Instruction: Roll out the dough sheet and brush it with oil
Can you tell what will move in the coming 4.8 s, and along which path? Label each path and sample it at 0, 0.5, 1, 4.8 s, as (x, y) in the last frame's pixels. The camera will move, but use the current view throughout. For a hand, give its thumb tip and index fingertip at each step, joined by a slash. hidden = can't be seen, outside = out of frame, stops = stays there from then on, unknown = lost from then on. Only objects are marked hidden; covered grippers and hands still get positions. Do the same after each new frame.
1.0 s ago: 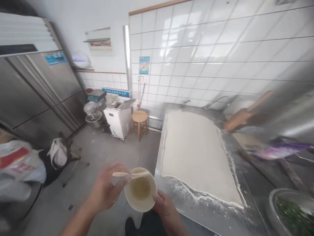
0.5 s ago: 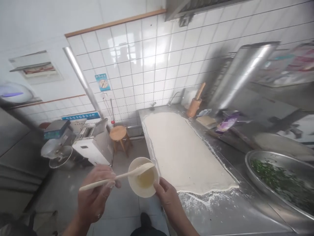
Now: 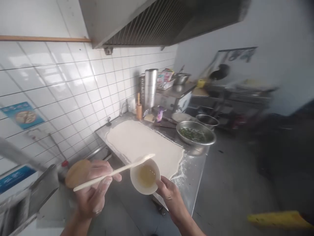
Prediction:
small white bowl: (145, 175) (161, 169) (177, 152) hidden
long-handled pale pastry brush: (115, 172) (142, 152) (157, 133) (118, 120)
left hand: (108, 178)/(111, 171) (137, 152)/(140, 152) (153, 131)/(153, 133) (116, 119)/(116, 121)
right hand: (156, 178)/(151, 176) (165, 171)/(167, 175) (181, 154)/(184, 160) unknown

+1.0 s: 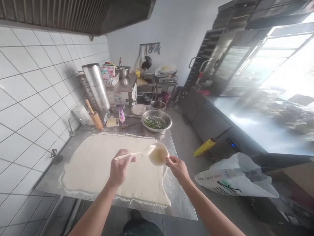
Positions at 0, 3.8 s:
long-handled pale pastry brush: (136, 153) (68, 155)
left hand: (131, 155)/(131, 154) (63, 157)/(65, 157)

